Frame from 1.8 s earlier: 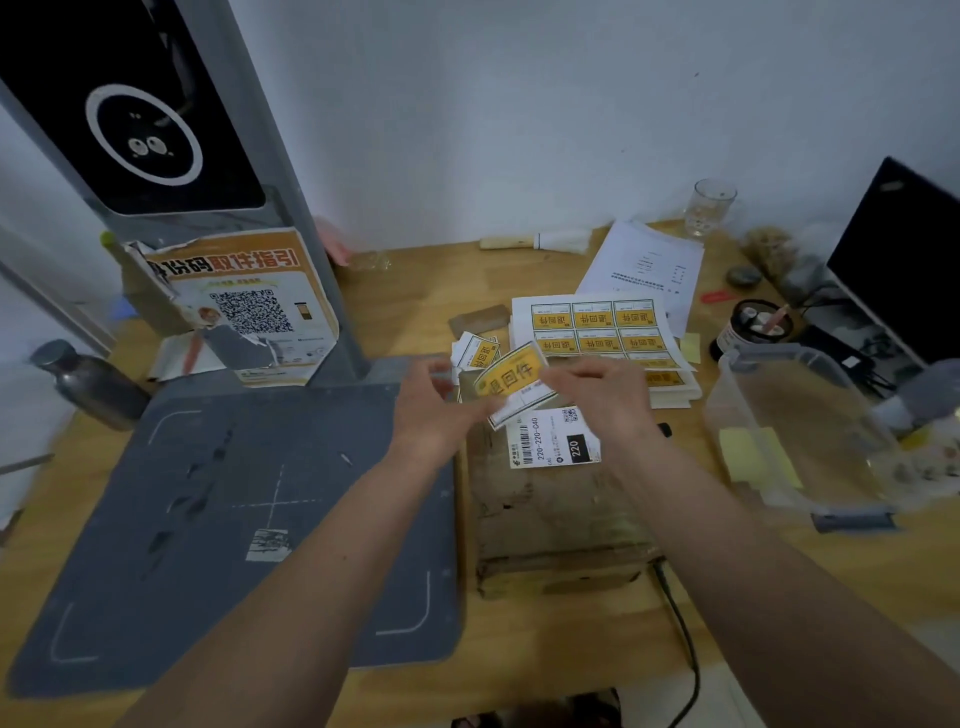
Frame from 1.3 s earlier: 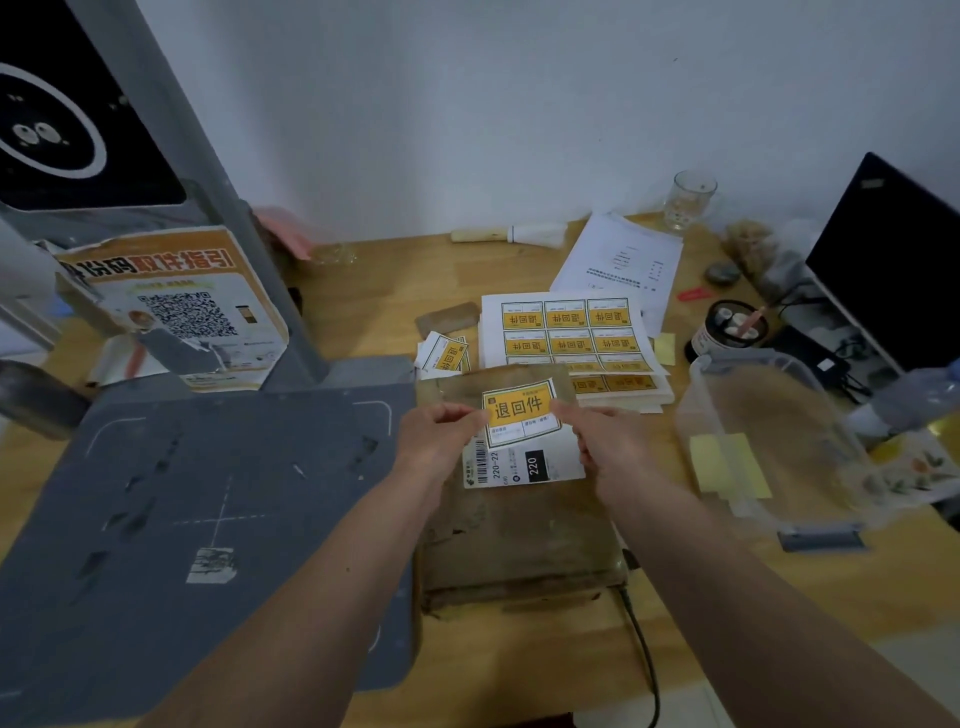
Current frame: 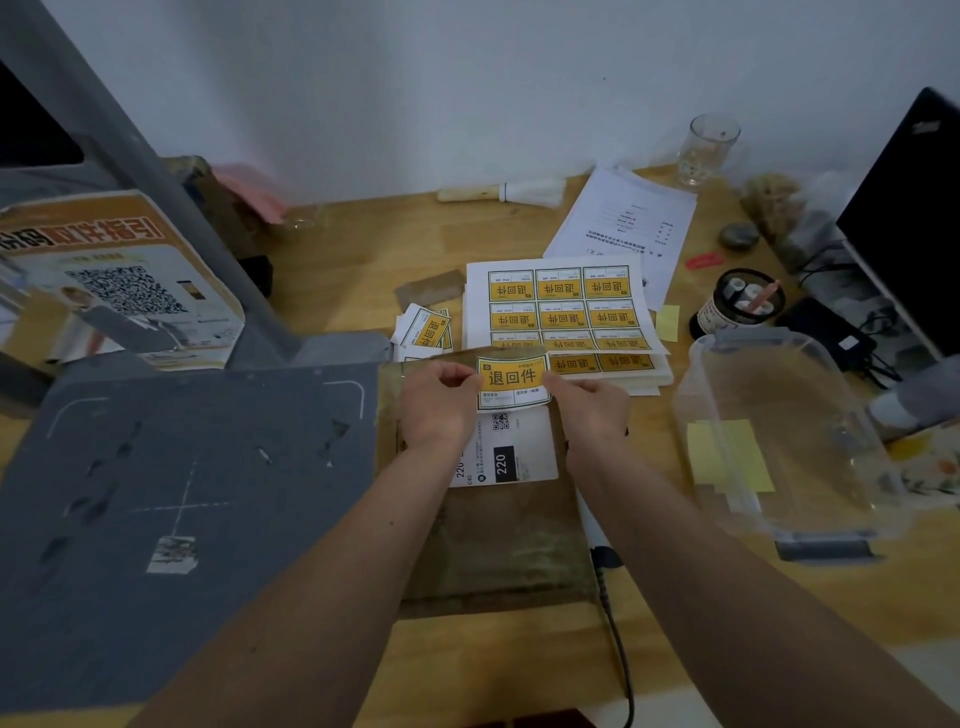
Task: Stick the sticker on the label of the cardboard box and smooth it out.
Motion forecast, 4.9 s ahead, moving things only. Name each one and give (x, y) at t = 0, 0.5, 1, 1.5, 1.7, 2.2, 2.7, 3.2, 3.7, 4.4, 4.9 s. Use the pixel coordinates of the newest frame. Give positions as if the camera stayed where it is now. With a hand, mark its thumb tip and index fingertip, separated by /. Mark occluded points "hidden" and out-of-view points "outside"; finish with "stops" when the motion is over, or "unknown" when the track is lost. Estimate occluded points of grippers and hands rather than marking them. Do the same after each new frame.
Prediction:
left hand: (476, 370)/(477, 370) (476, 372)/(477, 370) (503, 394)/(477, 364) (547, 432)/(518, 369) (550, 430)/(495, 363) (545, 424)/(474, 359) (512, 433)/(497, 366) (471, 402)/(469, 363) (470, 404)/(469, 364) stops
right hand: (548, 373)/(550, 380) (533, 374)/(537, 385) (534, 374)/(541, 384) (536, 376)/(545, 381) (537, 377)/(545, 383) (547, 389)/(549, 383) (470, 414)/(474, 364) (491, 422)/(500, 359) (490, 425)/(510, 368) (493, 401)/(534, 350) (509, 425)/(560, 379)

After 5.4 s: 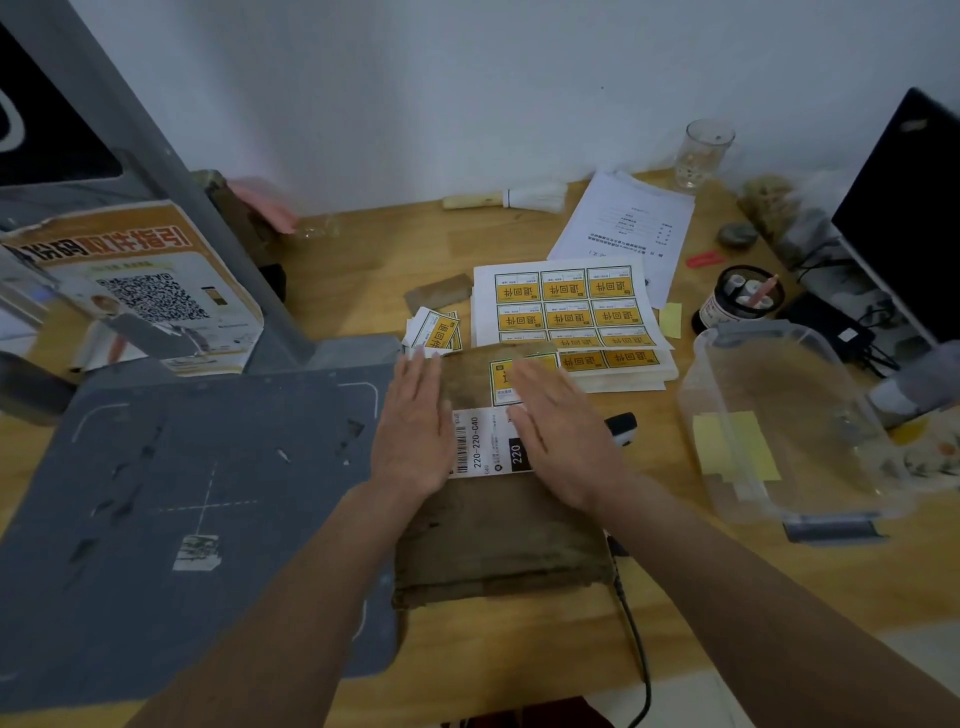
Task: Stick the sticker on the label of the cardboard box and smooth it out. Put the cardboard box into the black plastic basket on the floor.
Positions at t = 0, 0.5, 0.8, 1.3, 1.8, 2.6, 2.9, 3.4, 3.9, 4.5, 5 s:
yellow and white sticker: (507, 380) (526, 378) (527, 378) (520, 370) (515, 289) outside outside hidden hidden hidden hidden
taped brown cardboard box: (499, 473) (497, 470) (498, 469) (477, 465) (448, 404) (939, 635) outside hidden hidden hidden hidden
left hand: (446, 394)/(431, 346) (396, 414)/(395, 405) (388, 444)/(422, 459) (367, 426)/(437, 461) (330, 386)/(411, 413) (815, 508)/(841, 567) outside unknown
right hand: (508, 404)/(507, 364) (573, 392)/(551, 406) (583, 396)/(555, 419) (561, 387)/(581, 425) (572, 350)/(533, 351) outside outside unknown

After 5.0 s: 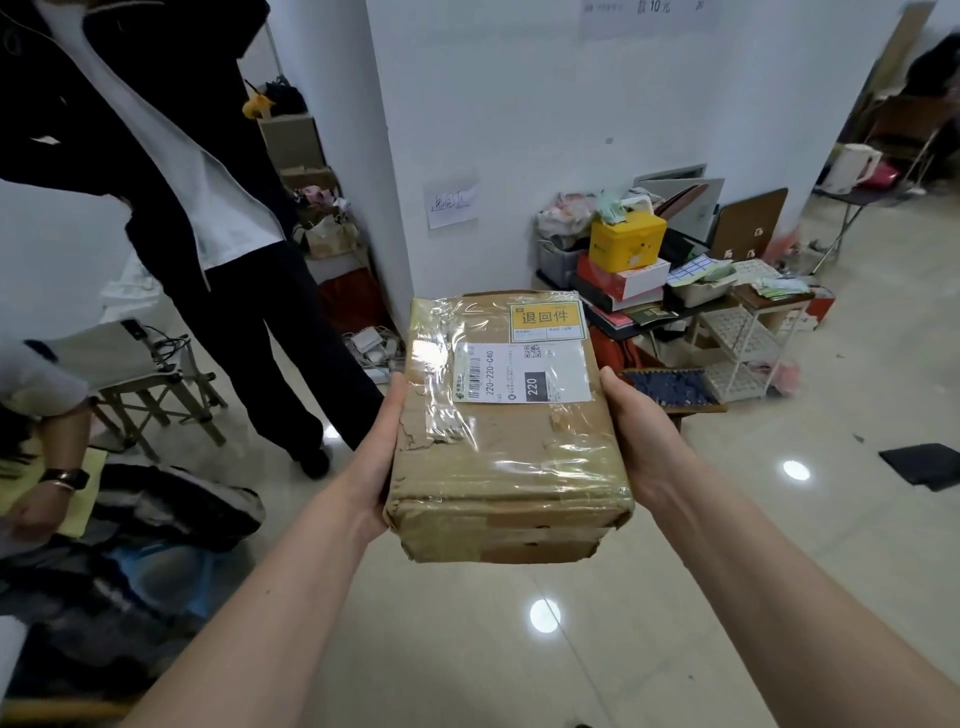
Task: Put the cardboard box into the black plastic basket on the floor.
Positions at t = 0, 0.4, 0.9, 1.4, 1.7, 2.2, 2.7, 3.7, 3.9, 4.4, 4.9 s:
yellow and white sticker: (545, 321) (608, 253) (596, 244) (559, 205) (545, 195) (535, 196) (511, 210) (497, 311) (498, 325) (498, 355) (496, 363)
taped brown cardboard box: (506, 417) (574, 330) (572, 303) (538, 252) (528, 238) (525, 231) (502, 238) (495, 333) (496, 347) (495, 376) (493, 382)
left hand: (403, 372)/(472, 402) (494, 305)/(542, 331) (509, 277)/(545, 304) (486, 230)/(515, 255) (479, 223)/(506, 241) (485, 214)/(508, 229) (467, 230)/(485, 242) (468, 334)/(482, 338) (470, 347)/(484, 349) (475, 376)/(481, 381) (479, 384)/(484, 384)
right hand: (601, 369)/(551, 380) (652, 298)/(610, 307) (620, 267)/(594, 279) (577, 228)/(558, 238) (559, 216)/(544, 221) (550, 215)/(539, 220) (525, 229)/(519, 229) (511, 324)/(506, 324) (512, 339)/(507, 340) (511, 369)/(507, 369) (509, 379)/(503, 376)

